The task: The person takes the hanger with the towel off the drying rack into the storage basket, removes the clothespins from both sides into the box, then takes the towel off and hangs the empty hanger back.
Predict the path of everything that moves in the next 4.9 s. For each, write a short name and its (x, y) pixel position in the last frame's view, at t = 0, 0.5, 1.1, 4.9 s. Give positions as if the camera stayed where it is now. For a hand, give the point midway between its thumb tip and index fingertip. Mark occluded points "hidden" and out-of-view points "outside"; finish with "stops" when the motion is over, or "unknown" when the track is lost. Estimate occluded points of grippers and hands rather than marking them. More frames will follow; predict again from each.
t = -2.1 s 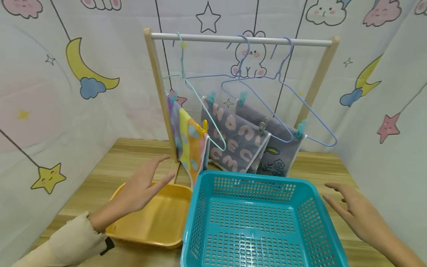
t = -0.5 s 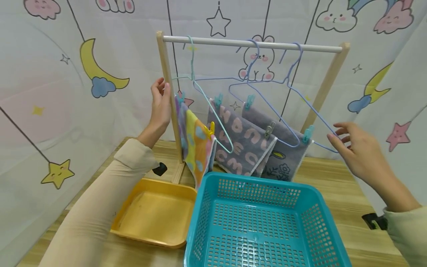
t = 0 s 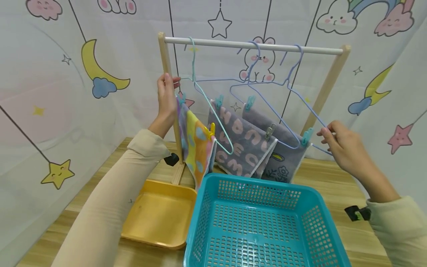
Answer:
blue wire hanger: (289, 106) (290, 107) (303, 99) (311, 151)
gray rabbit towel: (284, 154) (285, 155) (291, 148) (298, 222)
teal clothespin: (250, 103) (251, 106) (261, 100) (240, 171)
teal clothespin: (307, 136) (311, 138) (326, 132) (378, 207)
right hand: (317, 132) (318, 132) (332, 123) (397, 190)

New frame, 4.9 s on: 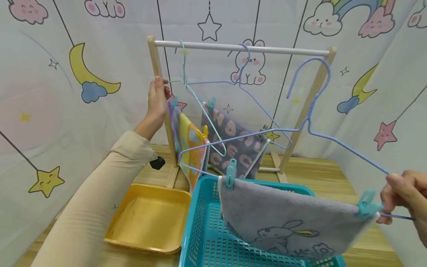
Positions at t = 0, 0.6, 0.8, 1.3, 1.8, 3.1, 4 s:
blue wire hanger: (302, 152) (278, 177) (276, 181) (273, 184) (273, 184) (269, 182) (263, 185)
gray rabbit towel: (290, 222) (273, 238) (271, 240) (268, 240) (267, 239) (262, 238) (261, 239)
teal clothespin: (231, 174) (218, 198) (217, 203) (219, 205) (221, 202) (220, 200) (217, 205)
teal clothespin: (367, 205) (336, 220) (333, 221) (326, 222) (323, 220) (314, 216) (309, 216)
left hand: (161, 80) (161, 80) (160, 80) (156, 84) (175, 113) (223, 188) (217, 199)
right hand: (384, 188) (347, 203) (342, 206) (333, 207) (328, 206) (319, 203) (316, 204)

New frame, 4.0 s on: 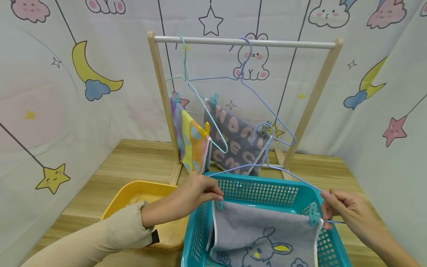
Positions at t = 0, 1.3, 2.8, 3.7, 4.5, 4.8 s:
teal clothespin: (220, 202) (189, 182) (166, 205) stops
left hand: (219, 197) (189, 183) (175, 182) (237, 196) (287, 200) (301, 201)

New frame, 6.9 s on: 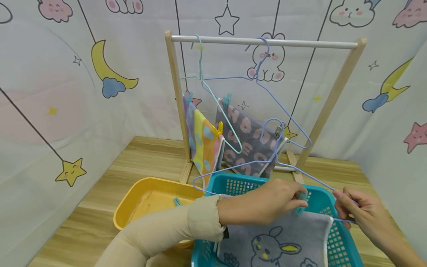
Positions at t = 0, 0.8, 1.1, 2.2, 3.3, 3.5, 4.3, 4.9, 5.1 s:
blue wire hanger: (274, 179) (278, 179) (281, 178) (284, 179) (284, 181) (284, 180) (280, 180) (282, 181) (285, 182)
teal clothespin: (302, 202) (266, 192) (244, 190) (168, 196) (169, 227) (169, 227) hidden hidden hidden
left hand: (301, 198) (266, 191) (244, 191) (171, 196) (204, 201) (224, 202) (273, 205) (276, 211) (277, 210)
right hand: (334, 201) (337, 201) (339, 201) (342, 202) (342, 204) (343, 204) (341, 205) (342, 207) (343, 208)

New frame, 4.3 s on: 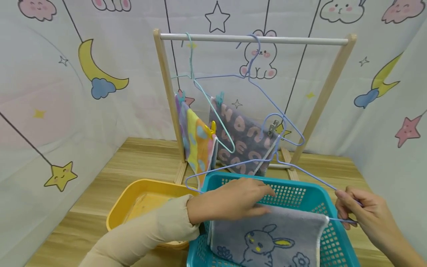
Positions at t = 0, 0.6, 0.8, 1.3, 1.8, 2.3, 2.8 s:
blue wire hanger: (275, 178) (277, 179) (279, 180) (282, 182) (285, 183) (289, 182) (296, 180)
gray rabbit towel: (267, 236) (267, 236) (269, 236) (278, 232) (284, 221) (269, 215) (260, 221)
left hand: (268, 204) (271, 209) (272, 208) (278, 204) (279, 189) (276, 176) (273, 177)
right hand: (335, 201) (335, 203) (337, 205) (341, 207) (343, 209) (343, 210) (348, 212)

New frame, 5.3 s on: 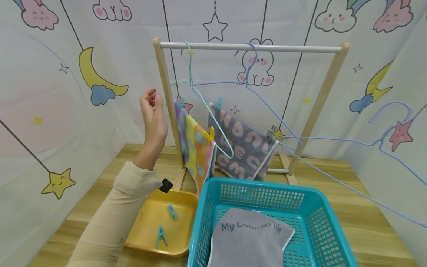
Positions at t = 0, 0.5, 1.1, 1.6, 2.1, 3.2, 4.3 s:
blue wire hanger: hidden hidden (339, 98) (325, 91) (312, 105) (305, 106) (304, 105)
left hand: (155, 93) (163, 89) stops

